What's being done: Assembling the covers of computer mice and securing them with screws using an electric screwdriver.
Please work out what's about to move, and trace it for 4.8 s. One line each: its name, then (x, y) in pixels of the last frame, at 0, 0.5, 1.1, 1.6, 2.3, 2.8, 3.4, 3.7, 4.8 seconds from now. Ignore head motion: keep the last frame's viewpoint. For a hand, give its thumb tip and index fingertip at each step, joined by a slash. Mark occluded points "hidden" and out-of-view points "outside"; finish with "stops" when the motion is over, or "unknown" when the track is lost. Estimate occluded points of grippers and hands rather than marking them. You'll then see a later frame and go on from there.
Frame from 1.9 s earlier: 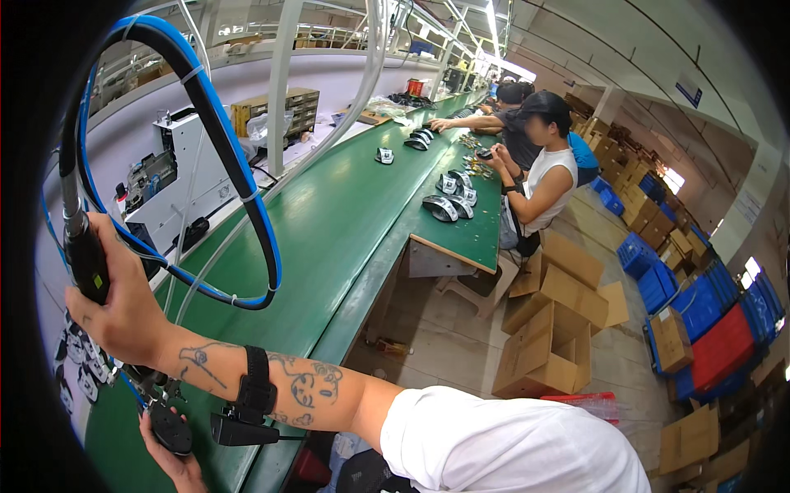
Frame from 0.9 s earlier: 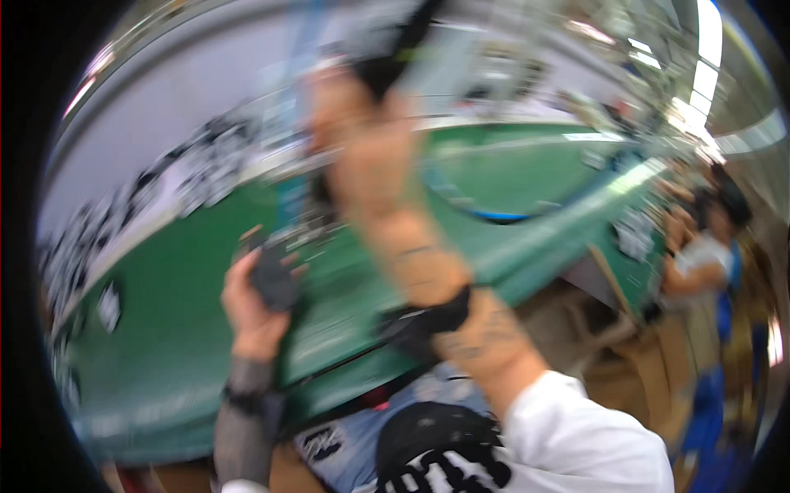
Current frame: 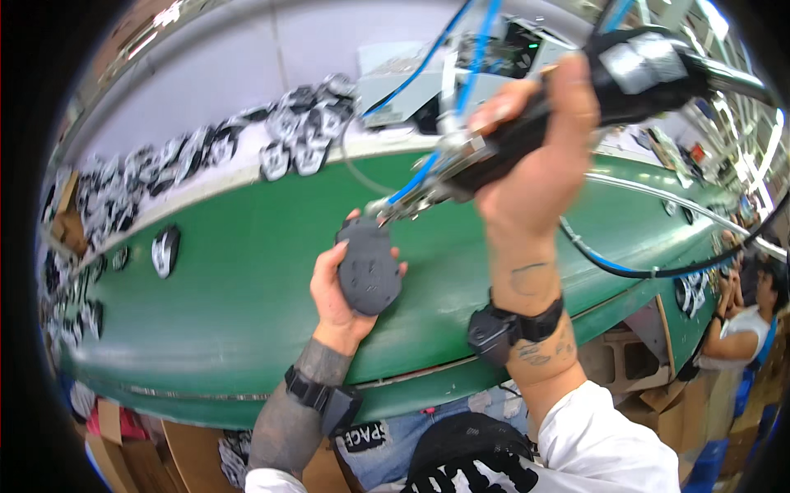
black electric screwdriver: (549, 113) (524, 83) (583, 114) (547, 142) (563, 129) (496, 88) (478, 86) (432, 86) (494, 158)
black and white mouse: (368, 265) (334, 237) (380, 270) (382, 272) (378, 268) (354, 270) (320, 253) (315, 256) (326, 251)
left hand: (337, 242)/(359, 214) (311, 236)/(339, 225) (367, 244)/(384, 225) (357, 249)/(386, 232) (356, 245)/(385, 227) (343, 247)/(364, 223) (302, 228)/(319, 225) (298, 230)/(318, 227) (297, 235)/(311, 208)
right hand: (580, 69)/(528, 101) (492, 58)/(526, 58) (554, 84)/(537, 69) (612, 89)/(558, 87) (603, 83)/(543, 91) (464, 73)/(488, 52) (447, 65)/(470, 54) (395, 82)/(428, 57) (586, 93)/(483, 79)

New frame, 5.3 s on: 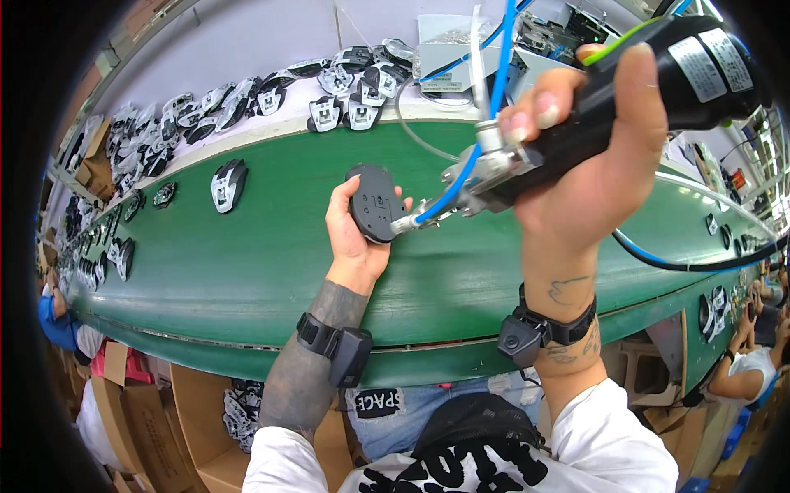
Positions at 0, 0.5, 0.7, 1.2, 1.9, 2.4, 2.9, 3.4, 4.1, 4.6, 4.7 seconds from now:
black electric screwdriver: (583, 126) (601, 132) (598, 130) (642, 128) (605, 139) (595, 140) (634, 118) (633, 121) (596, 154) (548, 177) (547, 172)
black and white mouse: (375, 203) (401, 210) (405, 210) (365, 192) (399, 204) (401, 208) (440, 205) stops
left hand: (352, 178)/(372, 169) (379, 185)/(405, 171) (380, 183)/(405, 169) (344, 169)/(357, 167) (376, 179)/(400, 169) (376, 184)/(401, 173) (398, 176)/(402, 174) (452, 239)/(447, 210) (441, 256)/(435, 249) (473, 360)/(476, 352) (472, 356)/(477, 348)
right hand: (691, 92)/(600, 47) (684, 95)/(607, 53) (679, 95)/(594, 53) (727, 114)/(654, 72) (705, 116)/(614, 62) (700, 121)/(607, 69) (698, 75)/(640, 63) (701, 55)/(646, 83) (724, 83)/(658, 46) (700, 70)/(650, 60) (693, 65)/(640, 50)

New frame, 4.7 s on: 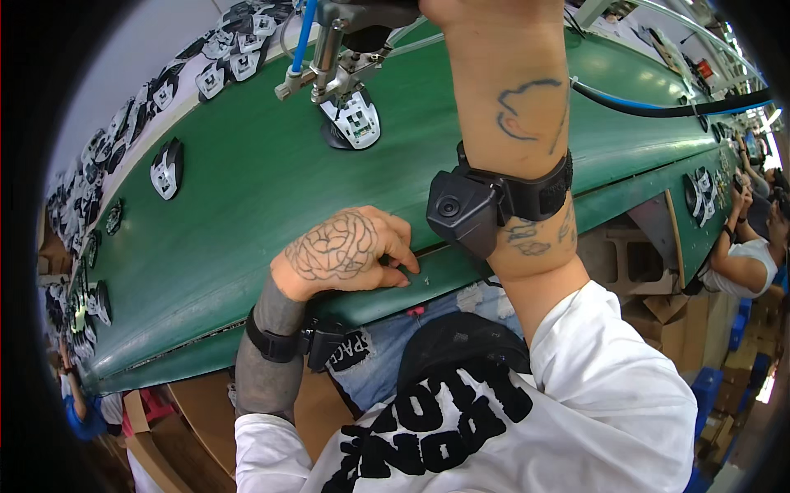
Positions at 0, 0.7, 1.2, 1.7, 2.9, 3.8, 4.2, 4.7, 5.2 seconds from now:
black electric screwdriver: (358, 25) outside outside hidden hidden hidden hidden hidden hidden
black and white mouse: (167, 169) (206, 147) (252, 128) (332, 133) (290, 136) (286, 130) (267, 128) (267, 131) (286, 133)
left hand: (405, 284)/(410, 272) (210, 148)/(193, 135) (232, 103)/(258, 91) (301, 108)/(340, 89) (261, 116)/(286, 89) (262, 112)/(271, 95) (234, 120)/(249, 89) (230, 123)/(244, 91) (254, 117)/(274, 95)

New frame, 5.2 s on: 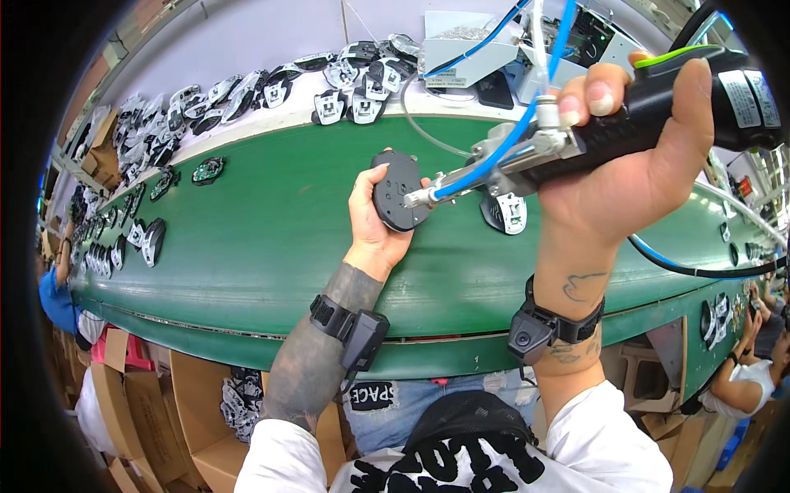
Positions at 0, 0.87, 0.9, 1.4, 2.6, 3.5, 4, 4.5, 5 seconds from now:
black electric screwdriver: (623, 126) (620, 132) (625, 123) (657, 163) (711, 245) stops
black and white mouse: (505, 208) (505, 208) (505, 208) (505, 208) hidden (532, 193) (558, 190) stops
black and white mouse: (400, 191) (406, 185) (402, 188) (410, 205) (421, 202) (433, 205) (452, 206) stops
left hand: (379, 165)/(399, 153) (424, 201)/(406, 163) (420, 202)/(403, 165) (423, 178)/(405, 164) (416, 224)/(414, 178) (428, 240)/(420, 191) (424, 233)/(415, 189) (413, 237)/(409, 211) (415, 224)/(413, 198)
right hand: (710, 93)/(635, 60) (717, 104)/(650, 54) (720, 114)/(662, 62) (748, 205)/(756, 168) (575, 152)/(570, 156) (519, 212)/(518, 180) (526, 201)/(530, 180) (535, 206)/(539, 186) (542, 177)/(548, 164)

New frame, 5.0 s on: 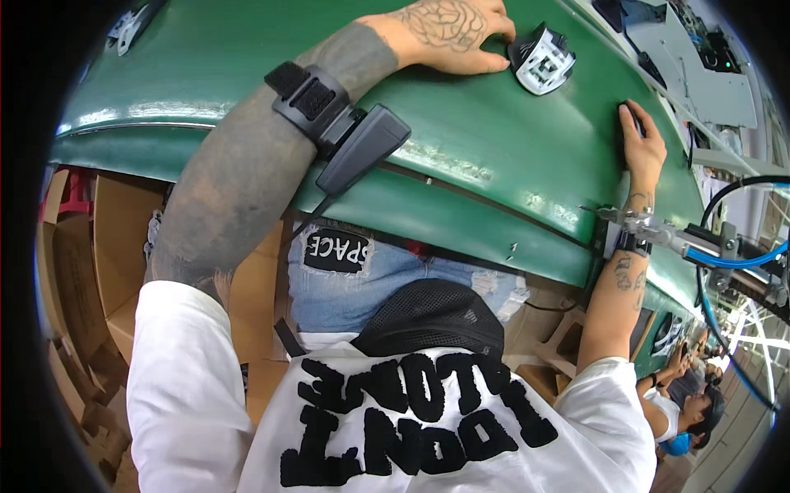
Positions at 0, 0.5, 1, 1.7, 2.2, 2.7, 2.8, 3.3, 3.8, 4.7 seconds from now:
left hand: (501, 65)/(508, 41) (518, 93)/(530, 62) (495, 97)/(503, 67) (509, 90)/(521, 62) outside outside unknown
right hand: (623, 112)/(631, 106) (634, 136)/(641, 130) (614, 134)/(626, 125) (615, 132)/(626, 119) (623, 132)/(630, 121) (637, 134)/(645, 123) (631, 131)/(638, 119) (624, 137)/(633, 126) (624, 139)/(632, 127) (628, 148)/(637, 139)

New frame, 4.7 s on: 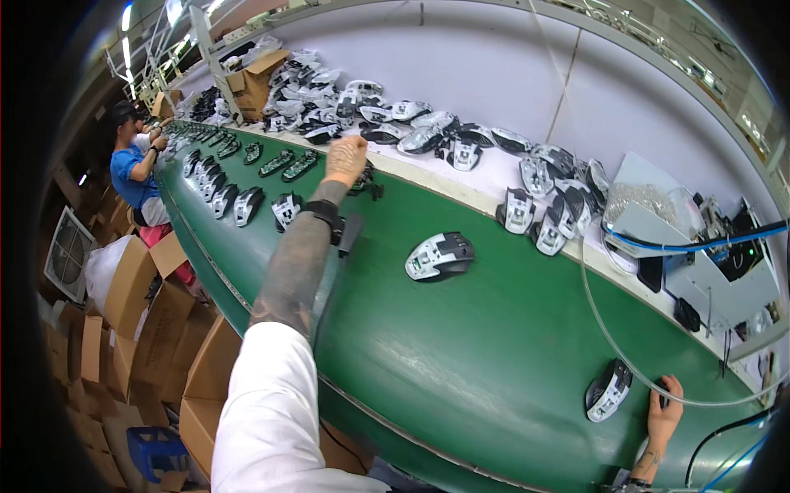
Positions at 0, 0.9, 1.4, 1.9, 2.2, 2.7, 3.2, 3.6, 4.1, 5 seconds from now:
thin black plastic piece: hidden hidden hidden hidden (288, 144) (292, 150) (289, 144) (321, 85) hidden hidden
left hand: (369, 146)/(364, 144) (369, 152)/(365, 148) (351, 292)/(354, 281) (387, 206)/(380, 182) (382, 198)/(365, 176) (307, 156)/(298, 157) (297, 144)/(285, 158) (323, 96)/(319, 91) (430, 264)/(416, 229) (369, 245)/(385, 230)
right hand: (658, 392)/(668, 380) (664, 385)/(673, 377) (667, 388)/(674, 382) (669, 390)/(675, 382) (669, 390)/(675, 384) (673, 398)/(678, 391) (674, 412)/(677, 404) (678, 409)/(680, 401) (679, 397)/(684, 391) (675, 384)/(679, 380)

